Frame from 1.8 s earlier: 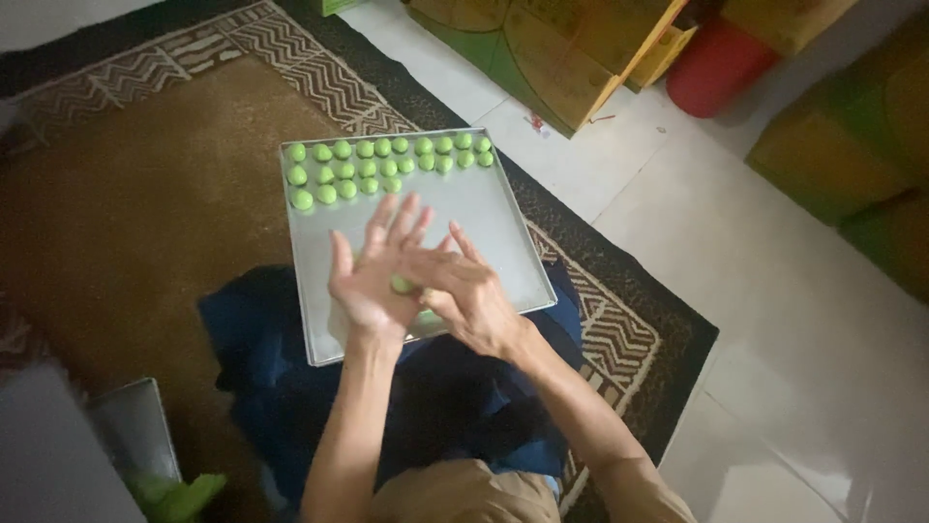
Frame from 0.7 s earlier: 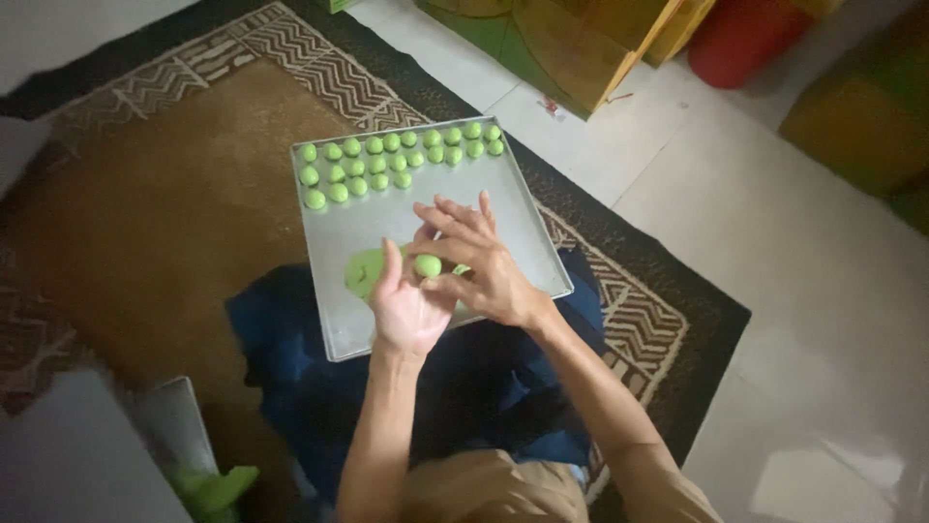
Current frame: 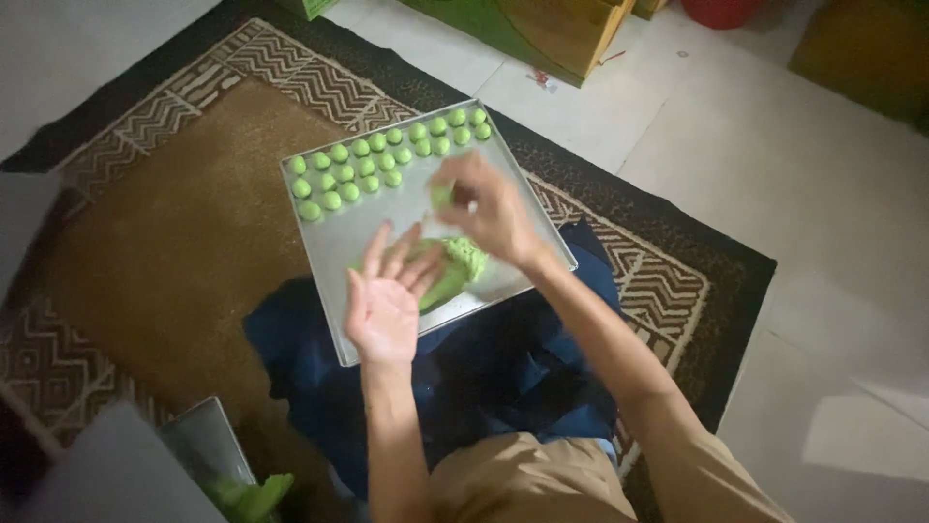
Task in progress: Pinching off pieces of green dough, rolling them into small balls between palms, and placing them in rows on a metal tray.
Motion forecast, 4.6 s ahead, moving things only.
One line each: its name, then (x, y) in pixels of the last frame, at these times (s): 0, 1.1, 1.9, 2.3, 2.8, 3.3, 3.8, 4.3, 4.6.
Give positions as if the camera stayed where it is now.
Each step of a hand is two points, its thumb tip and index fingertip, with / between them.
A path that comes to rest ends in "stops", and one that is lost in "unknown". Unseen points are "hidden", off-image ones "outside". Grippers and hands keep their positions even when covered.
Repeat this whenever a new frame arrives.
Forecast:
small green dough ball: (441, 195) (407, 177) stops
small green dough ball: hidden hidden hidden hidden (481, 251) (444, 250) (438, 254) (431, 258) (434, 260)
left hand: (344, 271)/(385, 223) (351, 276)/(359, 244) (404, 252)/(405, 222) (397, 254)/(401, 229) (407, 256)/(409, 233) (451, 253)/(441, 241) (429, 258)/(447, 233) (407, 257)/(435, 246) (428, 258)/(434, 230)
right hand: (435, 216)/(432, 179) (424, 188)/(409, 161) (462, 268)/(461, 247) (481, 258)/(478, 249) (484, 259)/(478, 240) (448, 274)/(448, 238) (429, 272)/(431, 228) (433, 258)/(437, 247) (433, 273)/(424, 244)

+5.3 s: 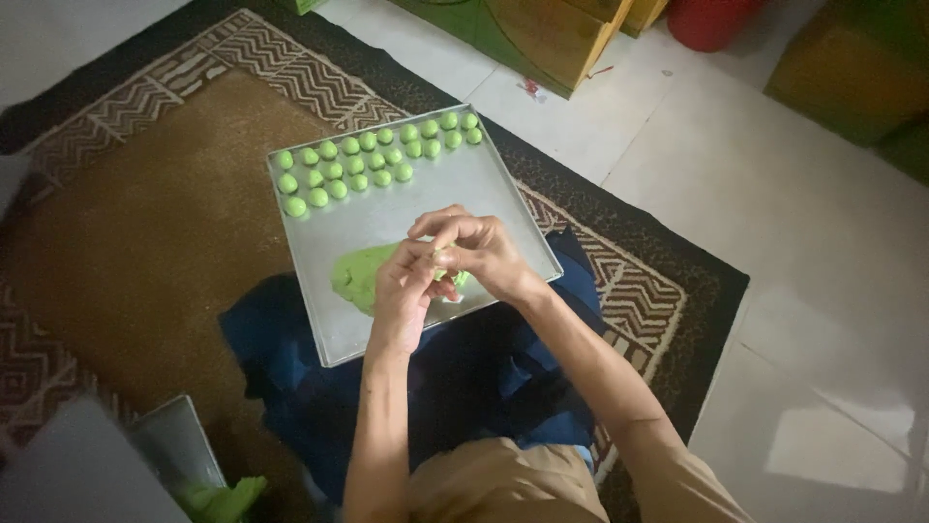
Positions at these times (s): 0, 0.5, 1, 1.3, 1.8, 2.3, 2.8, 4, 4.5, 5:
small green dough ball: (438, 261) (410, 260) (411, 261) hidden hidden hidden hidden hidden hidden (380, 291)
left hand: (433, 258)/(442, 252) (380, 254)/(412, 238) (403, 257)/(391, 207) (329, 240)/(365, 195) (342, 248)/(393, 201) (316, 257)/(364, 208) (333, 247)/(384, 199) (305, 257)/(346, 208) (309, 265)/(356, 214) (318, 256)/(367, 208)
right hand: (430, 258)/(431, 255) (447, 242)/(442, 250) (413, 261)/(396, 228) (388, 343)/(350, 298) (388, 368)/(343, 303) (403, 331)/(377, 283) (401, 366)/(350, 325) (409, 356)/(375, 332) (392, 332)/(376, 285) (422, 303)/(382, 290)

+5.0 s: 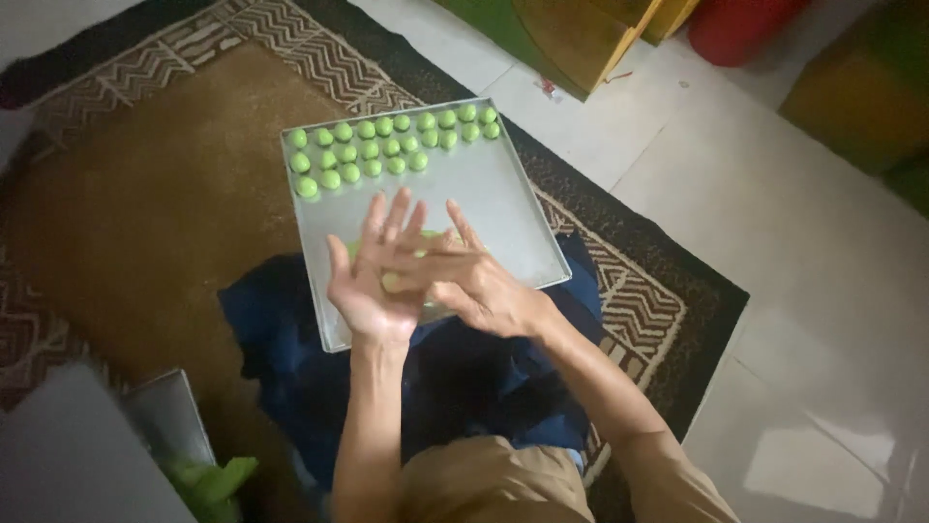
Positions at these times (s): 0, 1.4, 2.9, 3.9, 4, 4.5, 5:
small green dough ball: (390, 280) (430, 158) stops
small green dough ball: hidden hidden hidden (518, 225) (516, 217) (447, 252) (443, 258)
left hand: (326, 240)/(378, 195) (321, 249)/(345, 213) (405, 242)/(409, 211) (418, 240)/(418, 216) (427, 243)/(427, 217) (442, 252)/(432, 221) (449, 255)/(463, 243)
right hand: (434, 295)/(391, 279) (430, 167)/(422, 148) (472, 269)/(472, 248) (523, 238)/(516, 219) (518, 233)/(512, 207) (449, 267)/(444, 244) (441, 265)/(443, 213)

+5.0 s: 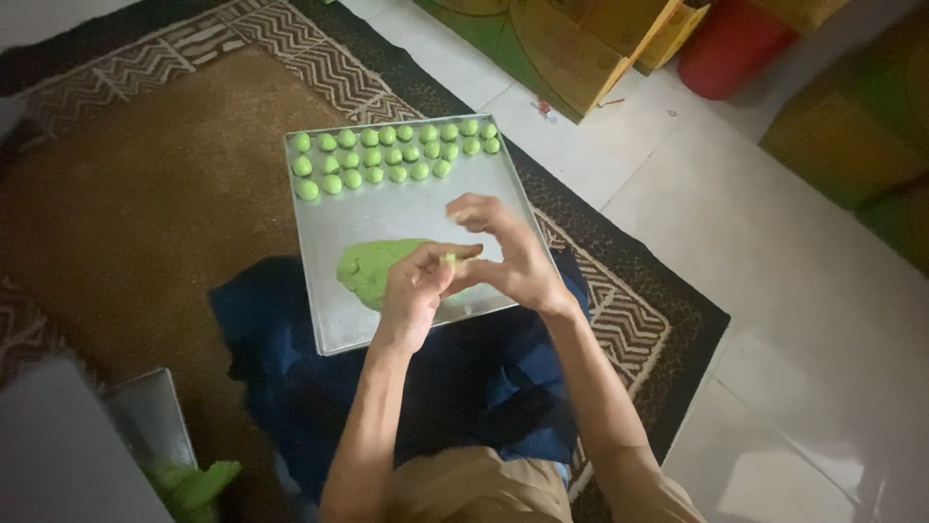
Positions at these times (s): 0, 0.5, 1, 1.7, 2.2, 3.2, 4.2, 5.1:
small green dough ball: (450, 261) (418, 264) (434, 258) (454, 268) (415, 256) hidden hidden (402, 280)
left hand: (456, 259)/(468, 248) (391, 239)/(415, 202) (382, 237)/(446, 202) (458, 277)/(457, 272) (394, 246)/(419, 234) (334, 227)/(387, 184) (330, 234)/(381, 190) (332, 236)/(385, 195)
right hand: (447, 268)/(453, 217) (424, 296)/(414, 236) (434, 266)/(429, 247) (451, 278)/(450, 263) (446, 257)/(440, 243) (396, 358)/(355, 296) (418, 335)/(389, 300) (431, 322)/(402, 282)

